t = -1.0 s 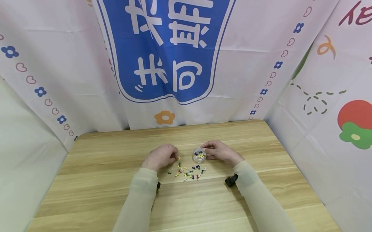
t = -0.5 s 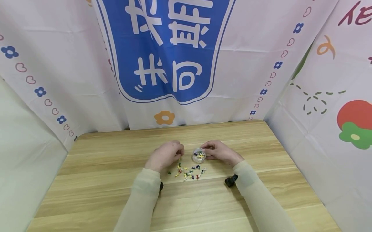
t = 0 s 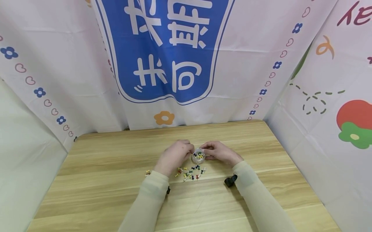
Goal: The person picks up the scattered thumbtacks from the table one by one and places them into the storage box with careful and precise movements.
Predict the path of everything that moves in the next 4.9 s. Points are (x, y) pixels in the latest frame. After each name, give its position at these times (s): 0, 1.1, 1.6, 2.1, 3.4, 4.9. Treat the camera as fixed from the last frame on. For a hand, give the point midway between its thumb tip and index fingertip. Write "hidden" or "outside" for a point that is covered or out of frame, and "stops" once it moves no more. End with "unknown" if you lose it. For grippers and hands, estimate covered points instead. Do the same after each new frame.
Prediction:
left hand: (187, 154) (185, 152) (175, 148) (166, 148) (164, 155) (188, 155)

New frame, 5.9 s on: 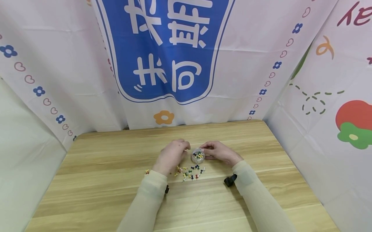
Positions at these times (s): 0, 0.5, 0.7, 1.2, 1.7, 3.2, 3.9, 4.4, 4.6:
left hand: (184, 151) (174, 149) (173, 153) (173, 158) (174, 157) (189, 153) (183, 150) (180, 151) (180, 152)

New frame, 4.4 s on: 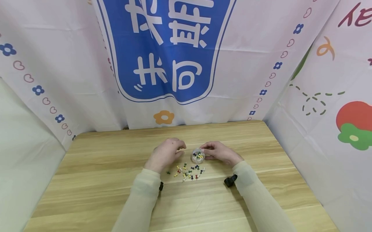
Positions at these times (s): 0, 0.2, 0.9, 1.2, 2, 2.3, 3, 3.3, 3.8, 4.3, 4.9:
yellow thumbtack: (148, 171) (148, 171) (148, 171) (148, 171) (148, 171) (148, 170) (156, 169) (159, 168) (165, 167) (172, 162) (183, 158)
left hand: (180, 151) (180, 152) (170, 161) (158, 165) (144, 168) (143, 168) (149, 167) (153, 167) (158, 167) (167, 163) (178, 159)

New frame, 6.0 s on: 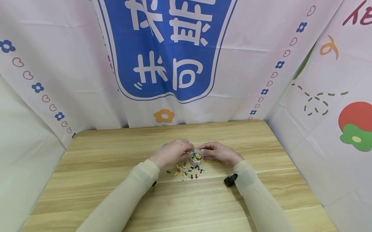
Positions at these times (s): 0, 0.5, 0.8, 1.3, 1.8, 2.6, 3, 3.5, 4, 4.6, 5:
green thumbtack: (169, 172) (169, 172) (169, 172) (169, 171) (170, 171) (178, 164) (184, 160) (190, 155) hidden hidden hidden
left hand: (187, 154) (174, 162) (168, 167) (164, 173) (165, 172) (174, 165) (179, 161) (185, 156) (190, 155) (184, 156) (177, 160)

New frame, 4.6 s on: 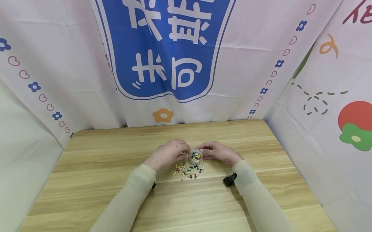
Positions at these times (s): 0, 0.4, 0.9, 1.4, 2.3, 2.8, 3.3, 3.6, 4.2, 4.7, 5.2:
left hand: (183, 156) (176, 160) (173, 166) (173, 168) (174, 169) (173, 165) (178, 158) (182, 155) (188, 154) (184, 157) (177, 161)

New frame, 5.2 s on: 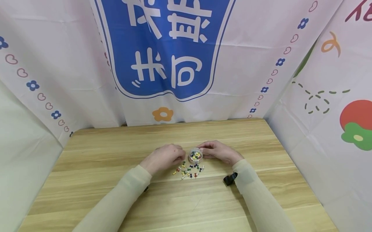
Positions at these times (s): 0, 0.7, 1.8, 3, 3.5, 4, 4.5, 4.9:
pale yellow thumbtack: (179, 168) (181, 167) (182, 166) (190, 154) hidden hidden hidden hidden
left hand: (177, 161) (176, 168) (176, 168) (184, 156) (189, 154) (179, 157) (174, 165) (173, 168)

